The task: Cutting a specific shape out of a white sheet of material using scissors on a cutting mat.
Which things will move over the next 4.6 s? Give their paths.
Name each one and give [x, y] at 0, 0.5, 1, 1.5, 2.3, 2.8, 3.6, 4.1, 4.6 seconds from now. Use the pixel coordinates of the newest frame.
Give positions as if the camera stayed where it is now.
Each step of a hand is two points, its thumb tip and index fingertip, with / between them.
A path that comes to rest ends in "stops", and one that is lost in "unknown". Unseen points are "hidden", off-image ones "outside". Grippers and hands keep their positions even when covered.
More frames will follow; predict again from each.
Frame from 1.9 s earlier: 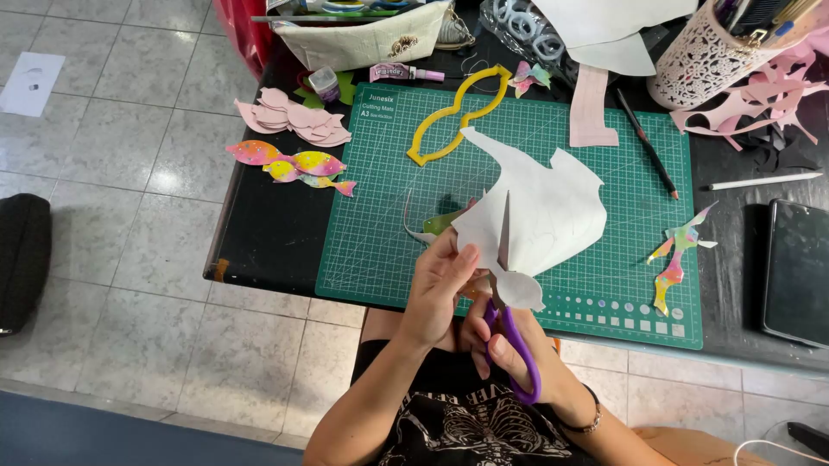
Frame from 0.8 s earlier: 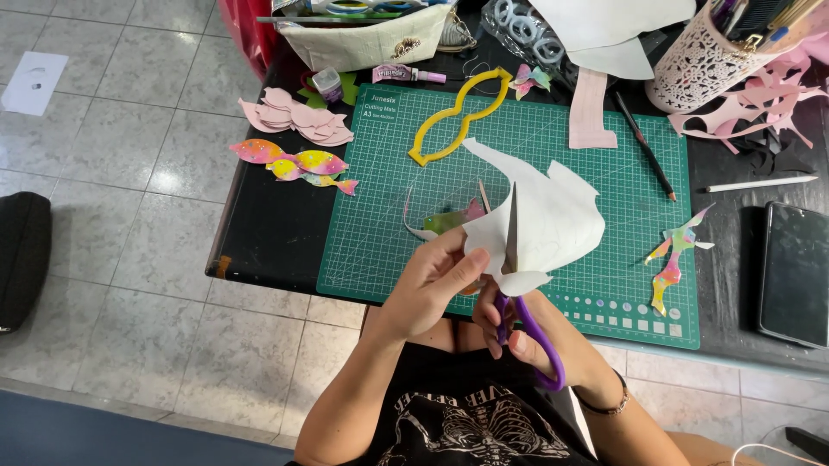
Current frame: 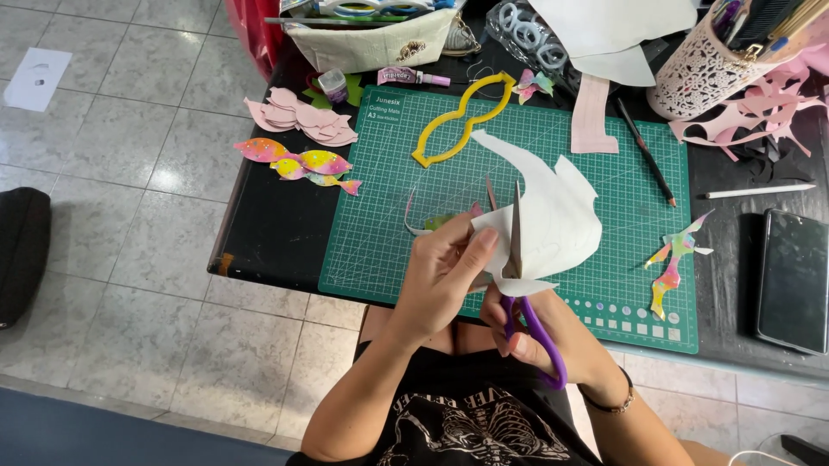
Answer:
purple-handled scissors: [516, 287] [517, 285] [519, 284] [521, 283] [523, 282] [526, 279] [531, 273] [536, 268] [538, 268]
large white sheet with traced outlines: [547, 221] [550, 229] [550, 233] [545, 242] [553, 243] [553, 240] [552, 238] [550, 233] [548, 231]
yellow-pink bow cutout with white backing: [496, 265] [493, 266] [494, 264] [496, 264] [498, 265] [496, 262] [501, 254] stops
left hand: [493, 236]/[490, 263] [493, 235]/[499, 254] [496, 233]/[483, 257] [497, 239]/[496, 260] [502, 239]/[488, 261] [506, 234]/[496, 259] [510, 239]/[506, 248] [508, 242]/[502, 250] [505, 246]/[503, 249]
right hand: [514, 342]/[504, 329] [520, 344]/[516, 333] [515, 341]/[515, 334] [524, 341]/[513, 325] [523, 341]/[512, 332] [510, 342]/[514, 329] [525, 341]/[529, 319] [537, 339]/[550, 318] [544, 334]/[568, 313]

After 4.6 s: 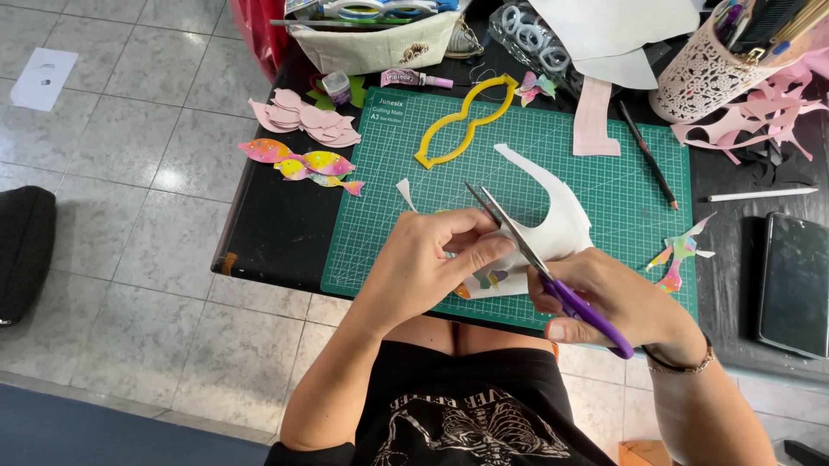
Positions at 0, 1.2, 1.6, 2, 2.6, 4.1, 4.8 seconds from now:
purple-handled scissors: [540, 269] [515, 269] [525, 270] [554, 242] [551, 230] [612, 263] [590, 295]
large white sheet with traced outlines: [551, 233] [544, 239] [537, 234] [523, 231] [517, 226] [496, 226] [496, 226]
yellow-pink bow cutout with white backing: [503, 250] [499, 257] [484, 243] [481, 246] [469, 237] [314, 161] [325, 158]
left hand: [508, 247]/[506, 251] [499, 231]/[505, 247] [486, 221]/[491, 229] [493, 231]/[494, 232] [479, 220]/[478, 222] [336, 187]/[325, 164] [426, 216]/[415, 180]
right hand: [546, 335]/[569, 315] [494, 324]/[505, 326] [519, 331]/[525, 320] [565, 313]/[586, 279] [565, 298]/[600, 265] [569, 287]/[574, 301] [524, 318]/[550, 323]

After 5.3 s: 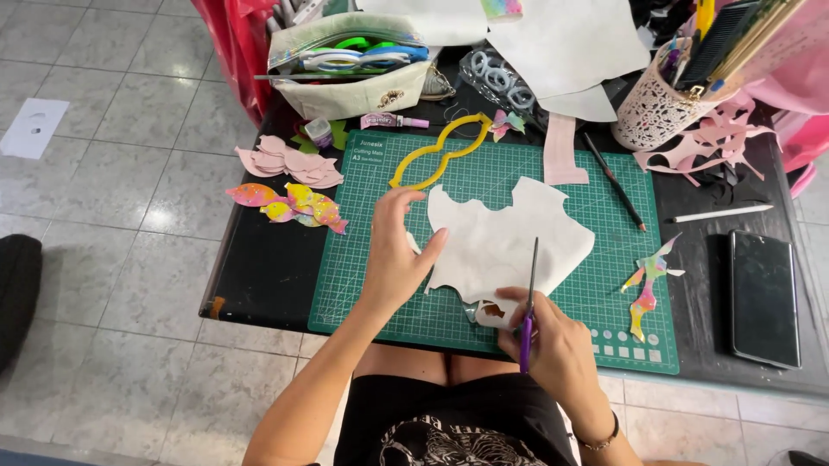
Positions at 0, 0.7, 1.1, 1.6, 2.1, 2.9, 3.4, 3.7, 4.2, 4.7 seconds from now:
purple-handled scissors: [530, 311] [612, 281] [630, 290] [613, 277] [605, 276] [549, 375] [538, 336] stops
large white sheet with traced outlines: [505, 246] [484, 249] [477, 256] [474, 272] [490, 266] [465, 257] [467, 259] stops
left hand: [444, 229]/[425, 198] [476, 232]/[471, 236] [454, 258]/[450, 252] [493, 302]/[493, 276] [529, 301]/[516, 272] [501, 269]/[496, 271] [513, 284]/[492, 314] [516, 288]/[510, 282] [519, 291]/[494, 323] [519, 292]/[490, 327]
right hand: [504, 332]/[507, 306] [554, 288]/[577, 296] [577, 306]/[587, 315] [556, 309]/[581, 314] [552, 312]/[576, 312] [545, 429]/[544, 419] [524, 384]/[518, 369] [525, 389]/[519, 372] [524, 388]/[522, 374] [521, 385]/[530, 378]

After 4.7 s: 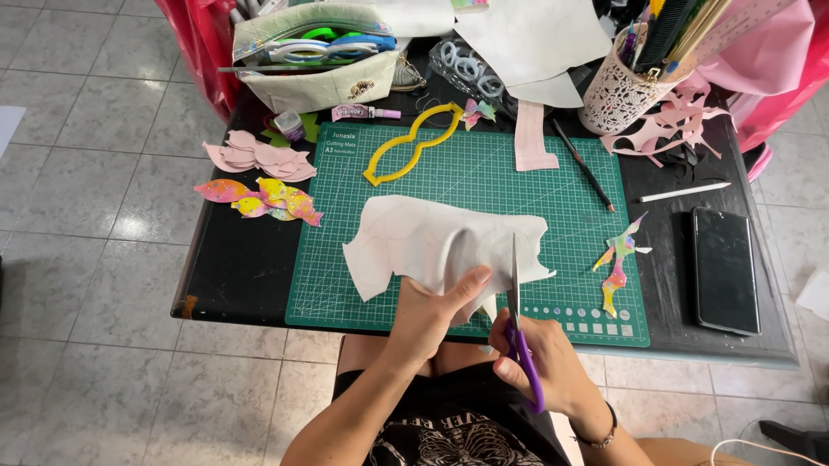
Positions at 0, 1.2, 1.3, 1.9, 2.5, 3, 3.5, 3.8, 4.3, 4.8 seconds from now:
purple-handled scissors: [514, 318] [538, 311] [537, 308] [537, 312] [543, 313] stops
large white sheet with traced outlines: [444, 247] [448, 267] [444, 273] [443, 287] [443, 280] [433, 277] [424, 269] [422, 269] [421, 262] [419, 255]
left hand: [490, 272]/[463, 309] [498, 299]/[490, 279] [499, 300]/[493, 285] [499, 308]/[502, 306] [495, 307]/[485, 337] [490, 311]/[476, 337] [482, 308]/[472, 312] [477, 311]/[446, 342] [471, 304]/[468, 276] [468, 302]/[440, 318]
right hand: [495, 363]/[506, 358] [518, 350]/[500, 351] [518, 352]/[492, 334] [515, 348]/[491, 349] [525, 353]/[510, 382] [538, 357]/[511, 369] [542, 363]/[531, 361] [541, 358]/[528, 360] [544, 363]/[537, 367] [548, 363]/[542, 365]

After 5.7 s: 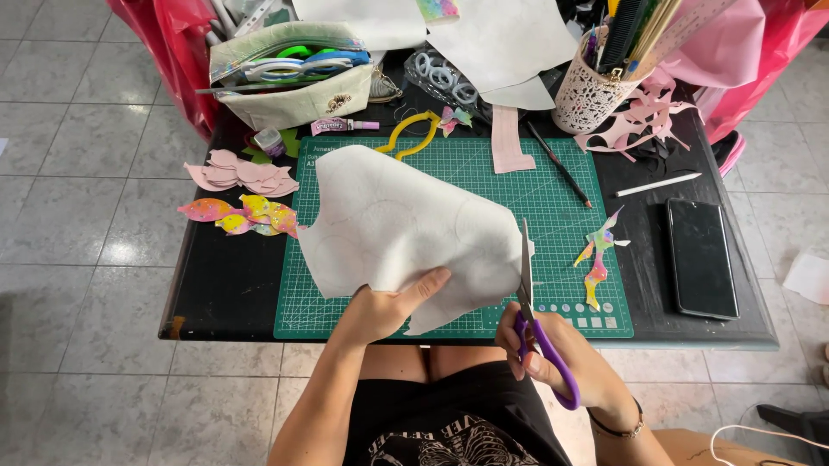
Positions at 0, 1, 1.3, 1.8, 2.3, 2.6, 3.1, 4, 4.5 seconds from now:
large white sheet with traced outlines: [408, 239] [407, 232] [406, 229] [406, 226] [411, 223] [415, 223] [416, 221] [425, 223] [428, 231]
left hand: [443, 273]/[445, 259] [440, 273]/[436, 247] [438, 274]/[444, 256] [437, 272]/[433, 235] [438, 272]/[440, 259] [443, 276]/[438, 265] [439, 278]/[444, 276] [442, 284]/[413, 301] [446, 285]/[454, 280]
right hand: [526, 360]/[522, 360] [527, 370]/[532, 365] [525, 369]/[534, 360] [526, 372]/[536, 364] [535, 378]/[539, 369] [539, 385]/[533, 367] [539, 384]/[548, 363] [543, 384]/[561, 357] [522, 371]/[543, 357]

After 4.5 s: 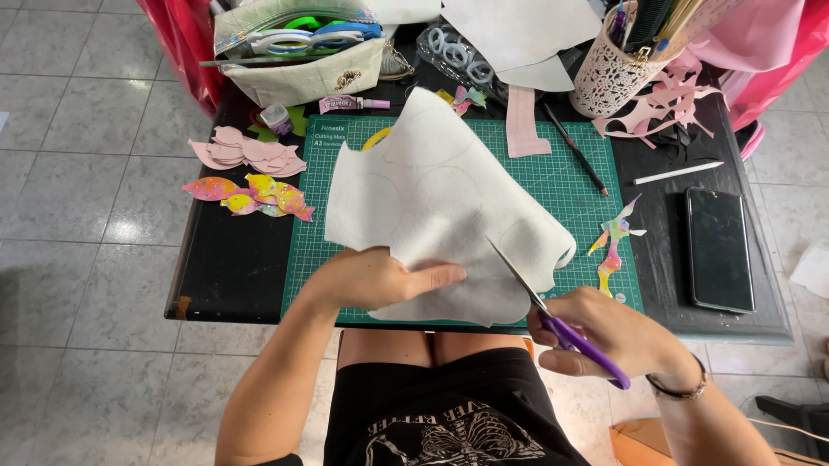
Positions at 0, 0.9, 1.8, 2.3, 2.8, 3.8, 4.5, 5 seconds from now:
purple-handled scissors: [541, 307] [529, 311] [522, 306] [525, 303] [545, 292] [530, 290] [542, 282] [544, 280]
large white sheet with traced outlines: [440, 215] [436, 248] [438, 259] [437, 273] [457, 262] [459, 285] [466, 291] [461, 293]
left hand: [460, 272]/[466, 267] [466, 289]/[434, 326] [465, 288]/[463, 279] [475, 334]/[424, 353] [463, 277]/[466, 263] [483, 295]/[449, 271] [482, 294]/[444, 263] [490, 347]/[478, 321]
right hand: [534, 361]/[555, 347] [502, 352]/[502, 349] [499, 343]/[505, 340] [505, 345]/[523, 343] [512, 337]/[518, 326] [505, 369]/[510, 360] [520, 360]/[522, 351] [540, 387]/[539, 375]

